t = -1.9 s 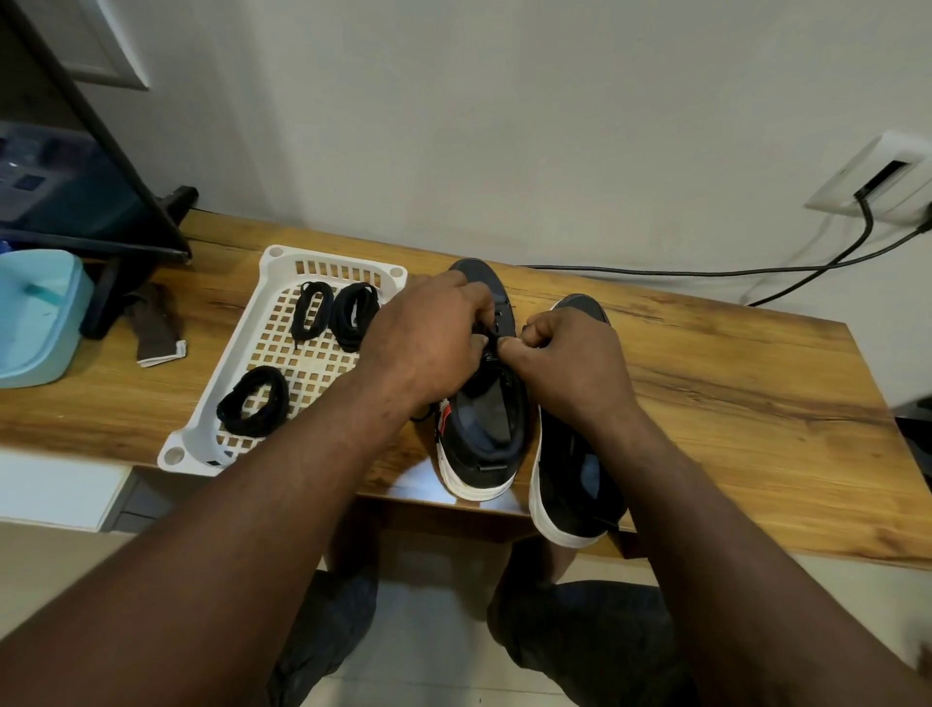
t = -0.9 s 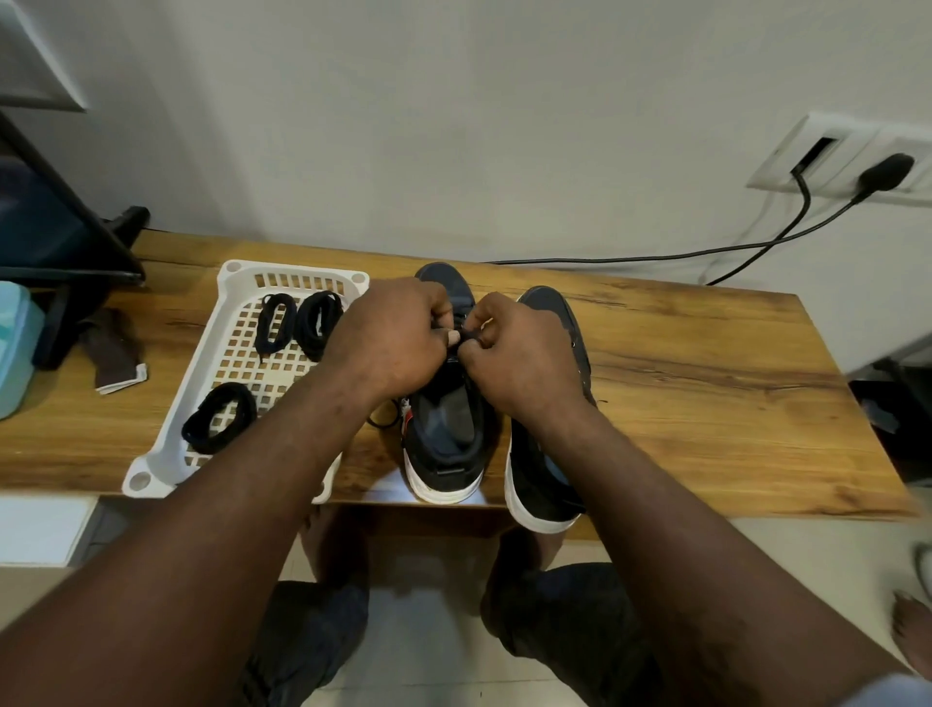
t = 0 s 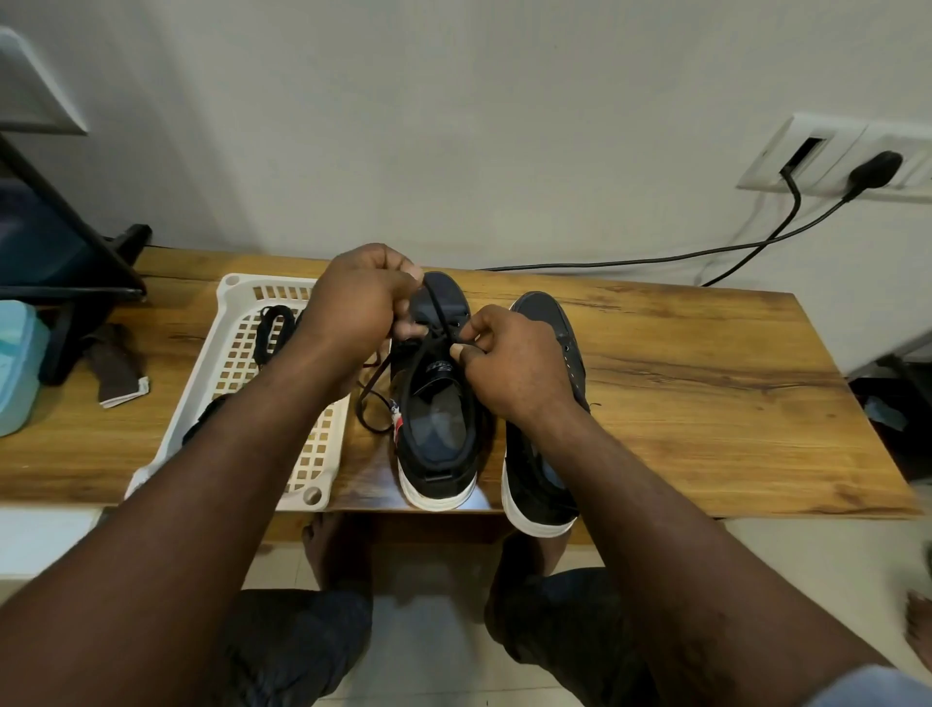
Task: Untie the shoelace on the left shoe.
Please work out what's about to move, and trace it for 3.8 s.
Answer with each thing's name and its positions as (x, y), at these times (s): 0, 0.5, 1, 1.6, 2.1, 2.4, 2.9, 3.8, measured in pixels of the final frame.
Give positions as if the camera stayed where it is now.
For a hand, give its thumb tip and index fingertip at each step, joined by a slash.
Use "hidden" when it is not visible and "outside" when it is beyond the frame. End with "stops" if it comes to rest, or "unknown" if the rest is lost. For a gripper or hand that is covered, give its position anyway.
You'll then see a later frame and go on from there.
black shoelace: (430, 335) (439, 344) (438, 340) (445, 347) (440, 332) (447, 345) (406, 336) (431, 348)
left hand: (414, 280)/(420, 284) (424, 280)/(434, 295) (438, 318)/(415, 340) (445, 347)/(437, 339) (423, 282)/(427, 296) (444, 338)/(440, 333) (380, 276)/(394, 278) (411, 341)/(406, 350)
right hand: (457, 347)/(463, 336) (459, 344)/(463, 339) (456, 344)/(461, 345) (460, 346)/(461, 345) (456, 345)/(462, 347) (457, 345)/(463, 348) (455, 343)/(465, 346) (442, 360)/(451, 343)

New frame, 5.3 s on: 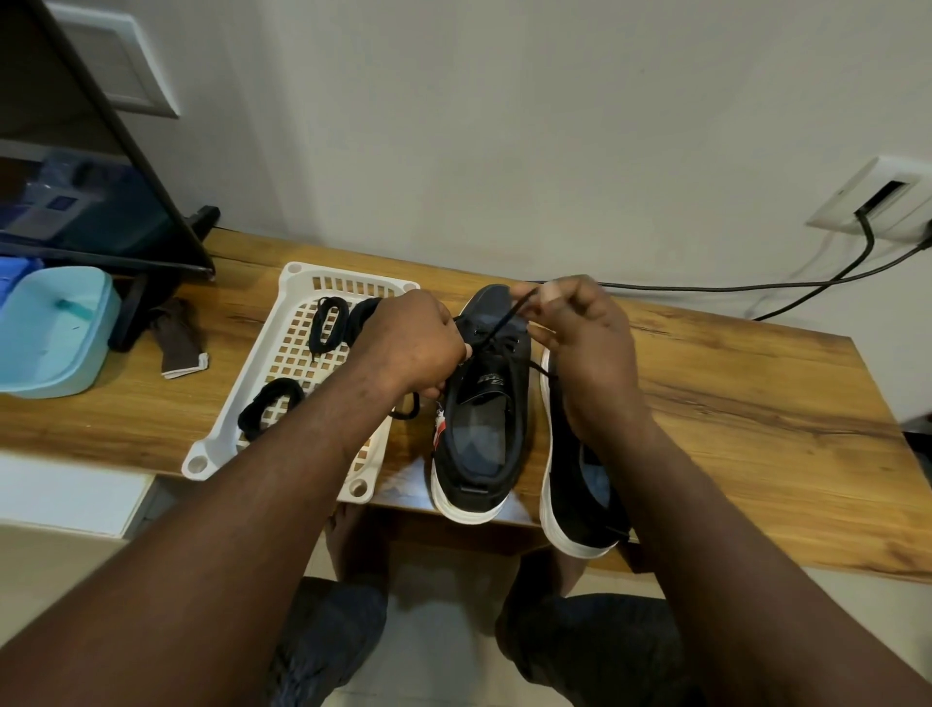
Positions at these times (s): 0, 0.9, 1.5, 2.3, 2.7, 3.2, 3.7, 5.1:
black shoelace: (495, 343) (489, 347) (497, 354) (500, 351) (481, 344) (501, 357) (495, 358) (503, 360)
left hand: (464, 340)/(459, 347) (461, 338)/(458, 347) (460, 339)/(473, 338) (489, 342)/(494, 336) (442, 324)/(453, 311) (497, 345)/(494, 342) (492, 341)/(483, 342) (495, 352)/(487, 357)
right hand: (554, 292)/(543, 303) (504, 327)/(512, 323) (534, 329)/(546, 324) (500, 348)/(523, 349) (525, 359)/(523, 359) stops

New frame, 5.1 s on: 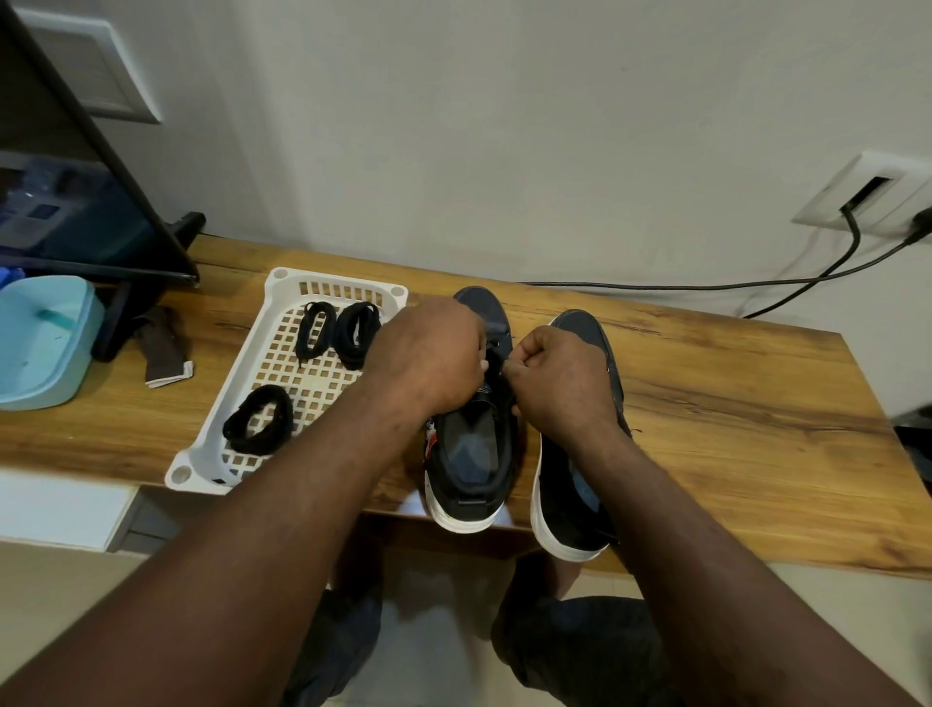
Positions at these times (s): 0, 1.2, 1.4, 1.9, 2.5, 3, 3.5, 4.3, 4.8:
black shoelace: (491, 363) (484, 354) (467, 348) (473, 355) (459, 358) (464, 356) (483, 347) (484, 346) (487, 337)
left hand: (482, 355)/(474, 360) (476, 339)/(454, 316) (435, 331)/(431, 333) (451, 343)/(439, 357) (429, 346)/(438, 359) (430, 341)/(439, 356) stops
right hand: (516, 360)/(511, 364) (511, 360)/(508, 364) (513, 360)/(510, 352) (490, 369)/(473, 331) (460, 366)/(468, 353) (463, 355)/(482, 360) (532, 298)/(532, 314) (527, 295)/(528, 306) (537, 297)/(528, 309)

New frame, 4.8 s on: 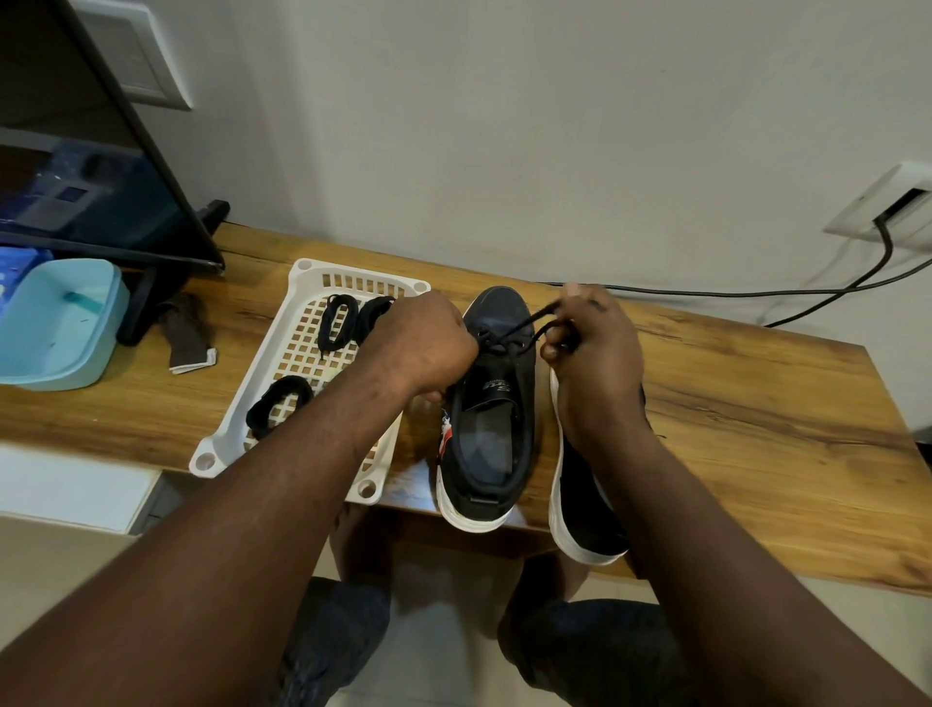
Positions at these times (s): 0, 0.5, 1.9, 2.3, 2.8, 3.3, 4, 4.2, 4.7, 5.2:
black shoelace: (514, 337) (487, 349) (520, 350) (524, 348) (516, 351) (487, 341) (513, 340) (510, 343) (508, 348) (494, 342)
left hand: (460, 336)/(466, 352) (457, 336)/(465, 353) (477, 338)/(480, 344) (493, 354)/(510, 326) (502, 349)/(505, 329) (459, 312)/(470, 311) (495, 287)/(504, 310) (504, 324)/(488, 329) (499, 328)/(470, 342) (509, 258)/(487, 280)
right hand: (567, 298)/(558, 310) (490, 349)/(496, 359) (570, 311)/(580, 321) (552, 317)/(553, 310) (509, 354)/(530, 350) (518, 368)/(531, 361) (539, 366)/(546, 352) stops

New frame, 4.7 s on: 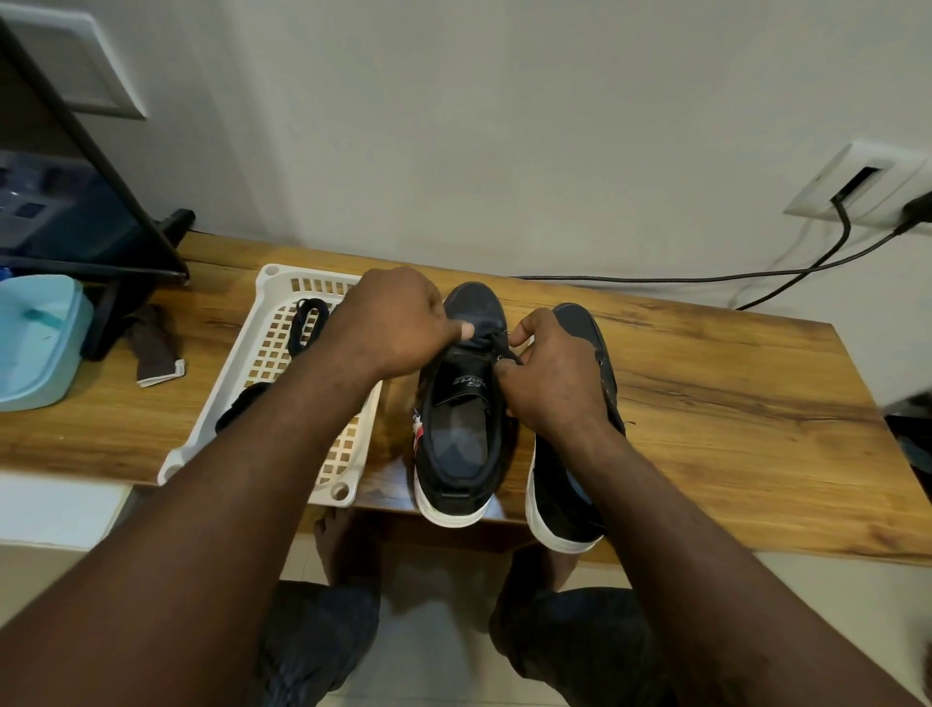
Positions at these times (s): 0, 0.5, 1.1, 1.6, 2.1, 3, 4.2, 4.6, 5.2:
left hand: (465, 323)/(436, 339) (468, 253)/(447, 276) (489, 302)/(485, 313) (483, 325)/(480, 329) (480, 340)/(470, 329) (470, 329)/(436, 346) (432, 331)/(426, 349) (428, 333)/(421, 349) (429, 336)/(422, 358)
right hand: (507, 360)/(516, 340) (505, 359)/(514, 340) (505, 359)/(515, 337) (502, 360)/(512, 338) (503, 359)/(512, 338) (495, 356)/(497, 320) (461, 316)/(475, 305) (485, 325)/(479, 332) (504, 302)/(496, 309)

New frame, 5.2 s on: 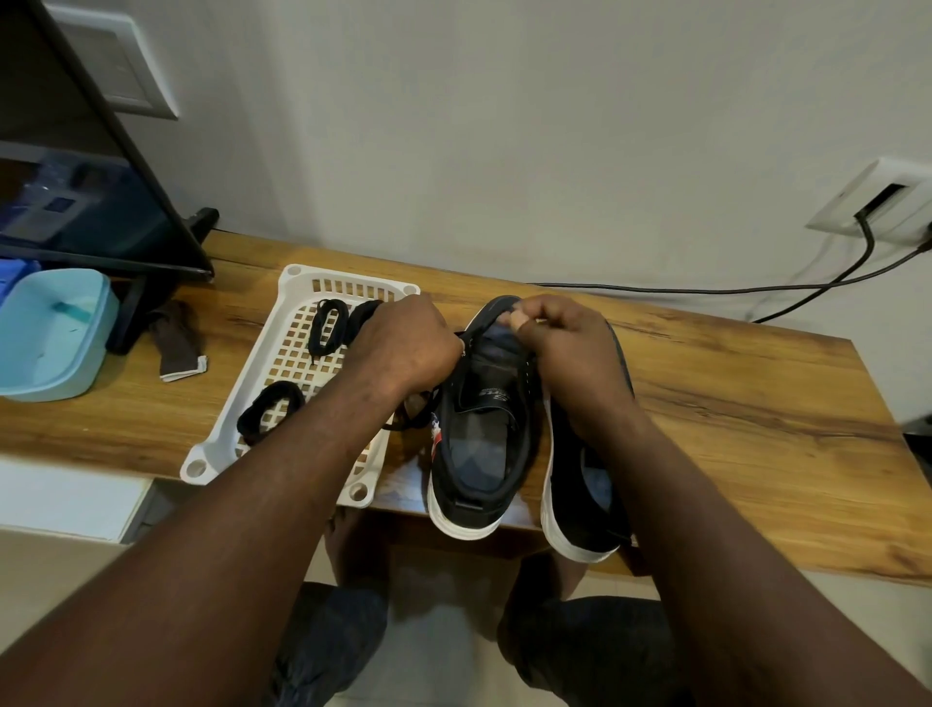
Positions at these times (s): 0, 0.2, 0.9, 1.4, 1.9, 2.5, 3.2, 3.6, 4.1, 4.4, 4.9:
black shoelace: (492, 335) (519, 336) (518, 319) (484, 346) (509, 344) (543, 354) (535, 350) (512, 346) stops
left hand: (449, 341)/(442, 361) (446, 341)/(442, 363) (453, 340)/(458, 332) (450, 338)/(459, 336) (451, 338)/(459, 335) (457, 333)/(465, 317) (488, 330)/(497, 335) (483, 330)/(487, 327) (508, 328)/(494, 339) (510, 337)/(487, 338) (505, 333)/(473, 357)
right hand: (527, 308)/(519, 316) (595, 286)/(586, 290) (596, 268)/(580, 288) (493, 336)/(498, 352) (529, 297)/(545, 309) (599, 271)/(597, 305) (530, 335)/(572, 308) (512, 359)/(523, 359) (535, 357)/(545, 364) (536, 357)/(547, 364) (542, 354)/(552, 363)

